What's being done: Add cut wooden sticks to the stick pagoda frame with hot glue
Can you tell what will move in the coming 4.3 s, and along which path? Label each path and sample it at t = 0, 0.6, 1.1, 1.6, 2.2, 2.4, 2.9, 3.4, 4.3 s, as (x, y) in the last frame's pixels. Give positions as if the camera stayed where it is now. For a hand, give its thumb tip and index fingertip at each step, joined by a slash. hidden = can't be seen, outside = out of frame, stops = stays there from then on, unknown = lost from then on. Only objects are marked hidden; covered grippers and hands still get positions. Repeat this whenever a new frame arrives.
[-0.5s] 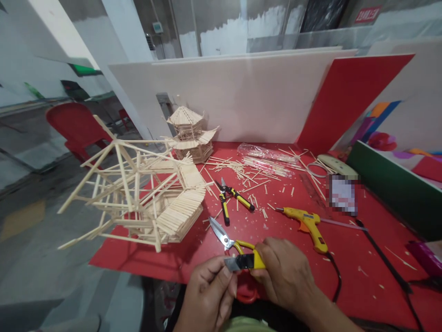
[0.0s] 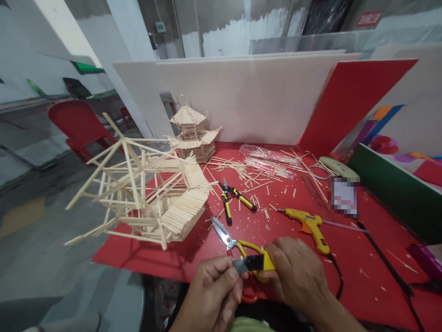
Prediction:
yellow utility knife: (271, 262) (272, 246) (269, 242) (279, 245) stops
short cut wooden stick: hidden (218, 250) (216, 254) (220, 249) (212, 251) (208, 251) (214, 250) (208, 245) (170, 236)
left hand: (247, 266)/(249, 279) (222, 252)/(226, 261) (217, 246)/(219, 251) (217, 245)/(218, 252) (212, 251)/(217, 254) (208, 250)/(212, 255) (213, 248)/(214, 255) (206, 250)/(207, 263) (146, 256)/(146, 258)
right hand: (262, 269)/(262, 249) (271, 240)/(272, 233) (263, 243)/(266, 236) (230, 261)/(224, 256) (225, 256)/(218, 258) (234, 254)/(228, 265) (225, 257)/(220, 253) (220, 252)/(214, 250) (178, 244)/(166, 238)

